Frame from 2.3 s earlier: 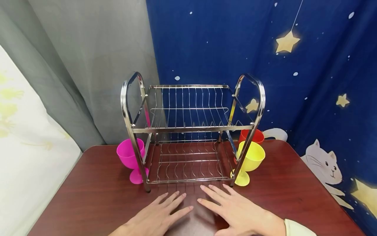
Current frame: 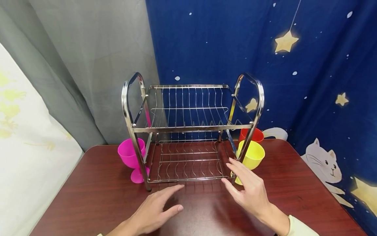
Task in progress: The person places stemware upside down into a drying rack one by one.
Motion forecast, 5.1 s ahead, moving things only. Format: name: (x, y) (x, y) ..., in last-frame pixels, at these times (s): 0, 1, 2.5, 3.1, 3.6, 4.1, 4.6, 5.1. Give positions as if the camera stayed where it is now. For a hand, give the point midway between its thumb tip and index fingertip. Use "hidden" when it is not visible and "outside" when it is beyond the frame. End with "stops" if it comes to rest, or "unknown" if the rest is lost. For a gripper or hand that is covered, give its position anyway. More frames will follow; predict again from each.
yellow plastic goblet: (250, 159) (250, 159) (250, 159) (249, 159) (249, 159) (249, 159) (252, 161) (257, 163)
right hand: (222, 174) (237, 161) (250, 154) (254, 154) (252, 154) (251, 154) (254, 155) (260, 156)

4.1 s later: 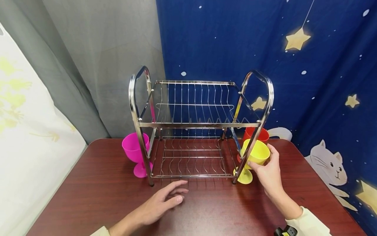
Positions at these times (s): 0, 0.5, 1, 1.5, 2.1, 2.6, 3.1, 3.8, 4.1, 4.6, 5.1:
yellow plastic goblet: (254, 159) (257, 161) (262, 163) (264, 164) (265, 165) (261, 168) (251, 170) (241, 172) (235, 172) (230, 171) (224, 171)
right hand: (256, 154) (259, 154) (266, 156) (268, 159) (269, 161) (263, 163) (252, 164) (241, 167) (236, 169) (229, 168) (220, 168)

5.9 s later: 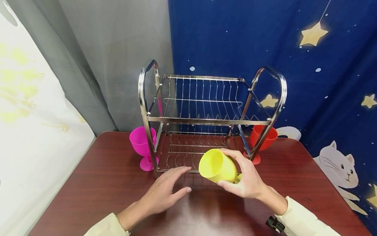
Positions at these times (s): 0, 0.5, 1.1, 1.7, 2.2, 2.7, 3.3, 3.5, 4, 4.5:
yellow plastic goblet: (223, 170) (221, 172) (220, 175) (217, 178) (216, 180) (215, 182) (216, 185) (216, 187) (218, 194) (218, 193)
left hand: (187, 179) (189, 178) (195, 182) (199, 188) (199, 188) (199, 188) (197, 187) (197, 187) (196, 189) (195, 184)
right hand: (217, 168) (211, 170) (207, 173) (204, 176) (203, 179) (203, 180) (202, 179) (202, 180) (204, 181) (208, 179)

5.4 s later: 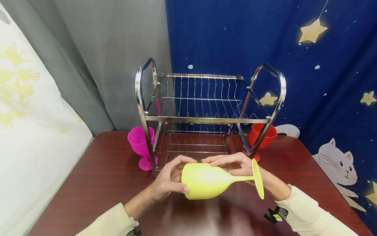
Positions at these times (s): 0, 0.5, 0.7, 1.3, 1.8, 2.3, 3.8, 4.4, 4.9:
yellow plastic goblet: (216, 180) (213, 172) (213, 171) (213, 170) (215, 162) (219, 150) (218, 145) stops
left hand: (189, 176) (188, 172) (189, 173) (191, 171) (184, 161) (185, 164) (145, 142) (141, 134) (143, 133)
right hand: (214, 171) (217, 163) (218, 161) (218, 159) (218, 154) (222, 144) (222, 146) (219, 144) (219, 142)

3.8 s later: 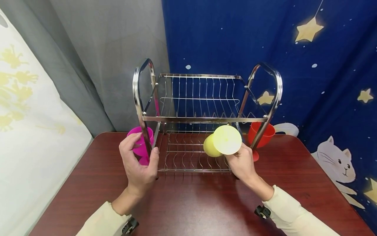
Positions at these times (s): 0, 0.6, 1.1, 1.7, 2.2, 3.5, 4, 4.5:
left hand: (143, 142) (139, 135) stops
right hand: (221, 146) (218, 144) (217, 142) (216, 139) (216, 137) (217, 131) stops

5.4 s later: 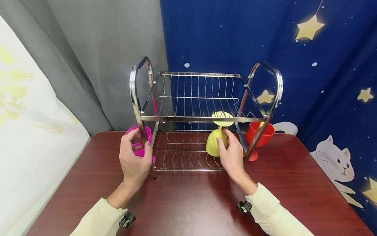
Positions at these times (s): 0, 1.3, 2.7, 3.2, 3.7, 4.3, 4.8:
left hand: (139, 136) (154, 149) (172, 153) (176, 155) (179, 157) stops
right hand: (218, 134) (223, 141) (263, 138) (268, 134) (270, 132) (264, 133) (261, 132)

